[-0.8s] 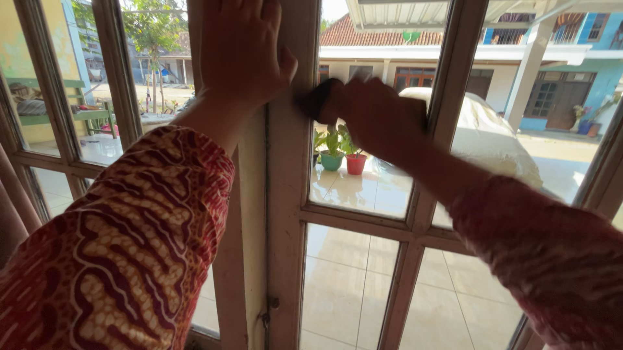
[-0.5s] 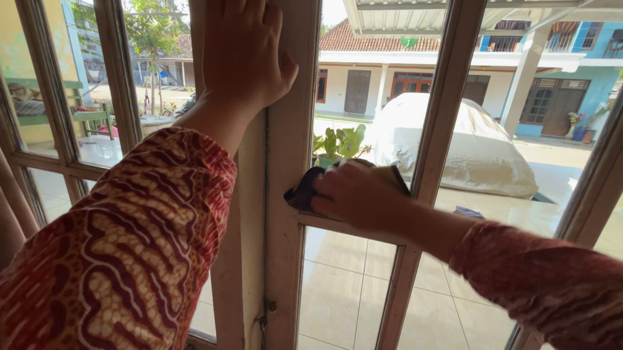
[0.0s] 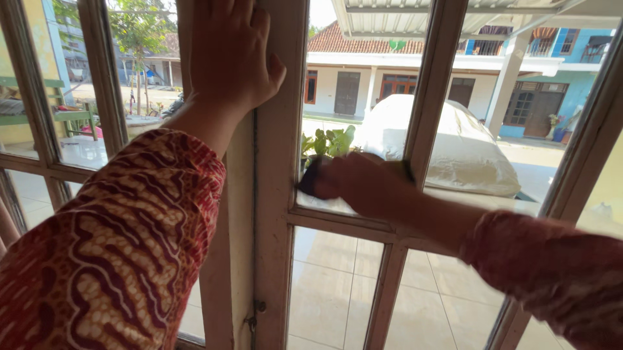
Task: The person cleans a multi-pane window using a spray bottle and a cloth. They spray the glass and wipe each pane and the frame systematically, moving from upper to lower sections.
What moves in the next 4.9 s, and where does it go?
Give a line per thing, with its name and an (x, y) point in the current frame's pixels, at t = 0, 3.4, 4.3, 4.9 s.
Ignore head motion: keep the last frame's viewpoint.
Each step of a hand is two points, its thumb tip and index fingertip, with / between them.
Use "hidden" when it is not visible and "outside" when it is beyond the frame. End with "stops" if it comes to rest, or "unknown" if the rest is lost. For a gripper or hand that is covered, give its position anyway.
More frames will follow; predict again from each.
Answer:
dark and yellow cleaning cloth: (323, 176) (313, 184) (306, 180) (319, 184)
right hand: (331, 184)/(329, 180) (318, 198)/(314, 193) (313, 200)/(303, 194) (331, 204)/(318, 198)

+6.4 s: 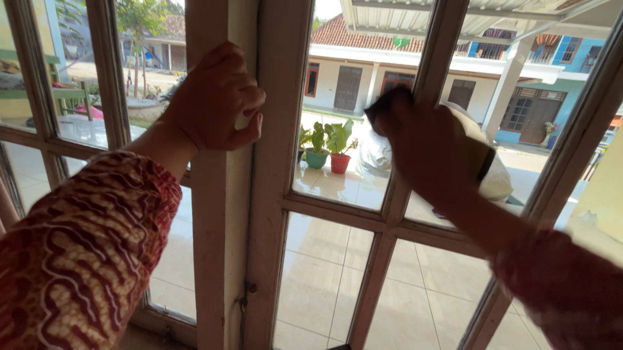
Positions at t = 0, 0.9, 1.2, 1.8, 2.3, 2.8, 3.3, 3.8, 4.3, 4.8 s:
dark and yellow cleaning cloth: (394, 110) (390, 119) (377, 157) (356, 180) (359, 151) (346, 129) (333, 106) (328, 99) (315, 122) (315, 181)
right hand: (397, 139)/(390, 128) (392, 146)/(385, 134) (376, 174)/(373, 160) (365, 189)/(363, 180) (361, 159)/(356, 155) (350, 151)/(346, 147) (335, 136)/(332, 127) (332, 128)/(327, 122) (322, 148)/(315, 141) (319, 198)/(316, 192)

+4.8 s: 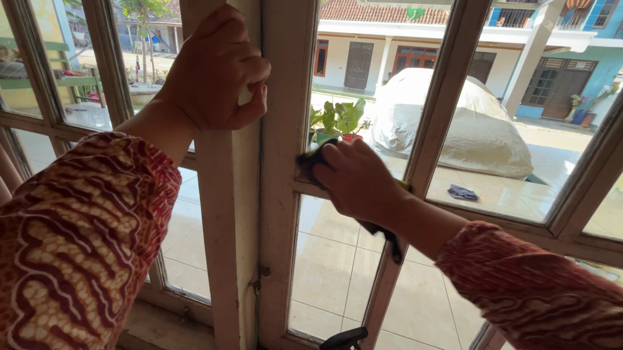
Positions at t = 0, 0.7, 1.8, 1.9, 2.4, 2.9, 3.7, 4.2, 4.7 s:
dark and yellow cleaning cloth: (321, 165) (308, 161) (362, 145) (353, 167) (336, 155) (411, 41) (398, 70) outside (324, 142)
left hand: (256, 87)/(245, 83) (258, 89)/(246, 85) (253, 86)/(245, 81) (253, 87)/(244, 83) (250, 88)/(242, 84) (253, 87)/(245, 85) (251, 92)/(245, 86) (248, 92)/(240, 86) (244, 97)/(236, 89)
right hand: (325, 182)/(322, 177) (312, 174)/(310, 173) (369, 153)/(362, 151) (361, 179)/(356, 169) (349, 158)/(343, 150) (411, 40)/(406, 26) (399, 86)/(398, 70) outside (313, 163)/(304, 163)

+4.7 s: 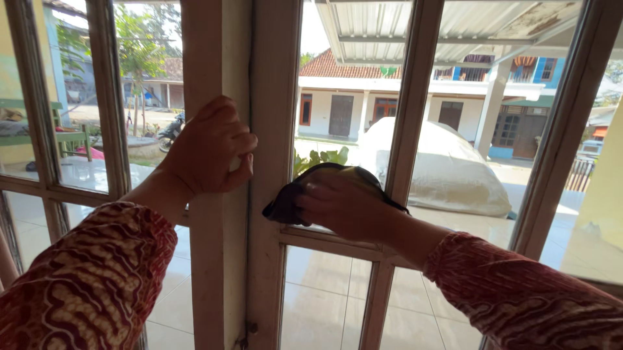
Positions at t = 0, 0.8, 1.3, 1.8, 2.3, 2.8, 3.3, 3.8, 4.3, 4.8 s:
dark and yellow cleaning cloth: (316, 192) (321, 106) (319, 98) (338, 9) (359, 66) (341, 63) (340, 73) (327, 111) (342, 84) (329, 202)
right hand: (308, 212)/(300, 213) (318, 138)/(300, 107) (306, 143)/(301, 94) (305, 62)/(325, 1) (330, 127)/(351, 67) (318, 114)/(334, 66) (333, 127)/(341, 75) (327, 149)/(319, 107) (340, 134)/(341, 101) (343, 217)/(321, 208)

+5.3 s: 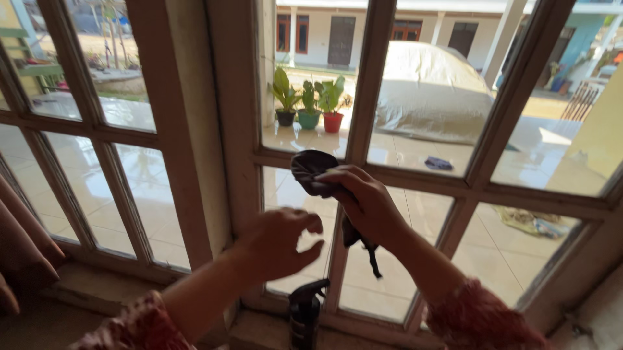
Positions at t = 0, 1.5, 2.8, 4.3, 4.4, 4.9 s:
dark and yellow cleaning cloth: (323, 178) (392, 258) outside (428, 42) (437, 29) (446, 33)
black spray bottle: (305, 317) (389, 239) (380, 202) hidden hidden hidden
left hand: (321, 247)/(315, 234) (409, 218)/(407, 179) (402, 147)/(403, 138) (368, 248)/(363, 232) (373, 188)/(369, 164) (407, 53)/outside
right hand: (335, 192)/(323, 179) (355, 271)/(386, 218) (414, 41)/outside (404, 96)/(409, 44) (412, 80)/(416, 32) (412, 83)/(425, 31)

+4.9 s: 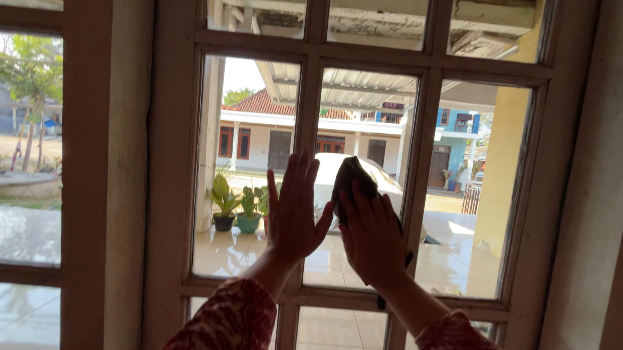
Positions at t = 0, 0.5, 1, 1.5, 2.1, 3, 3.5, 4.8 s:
dark and yellow cleaning cloth: (356, 190) (341, 147) (357, 139) (380, 124) (365, 162) (362, 168) (374, 170) (332, 123)
left hand: (331, 202)/(314, 160) (312, 199)/(304, 163) (372, 175)/(358, 132) (395, 142)/(384, 98) (376, 177)/(370, 138) (372, 179)/(366, 139) (386, 180)/(387, 143) (351, 135)/(343, 92)
right hand: (338, 223)/(341, 188) (331, 158)/(325, 123) (366, 160)/(383, 121) (386, 223)/(405, 192) (400, 150)/(418, 120) (584, 121)/outside (570, 124)/outside (579, 129)/outside

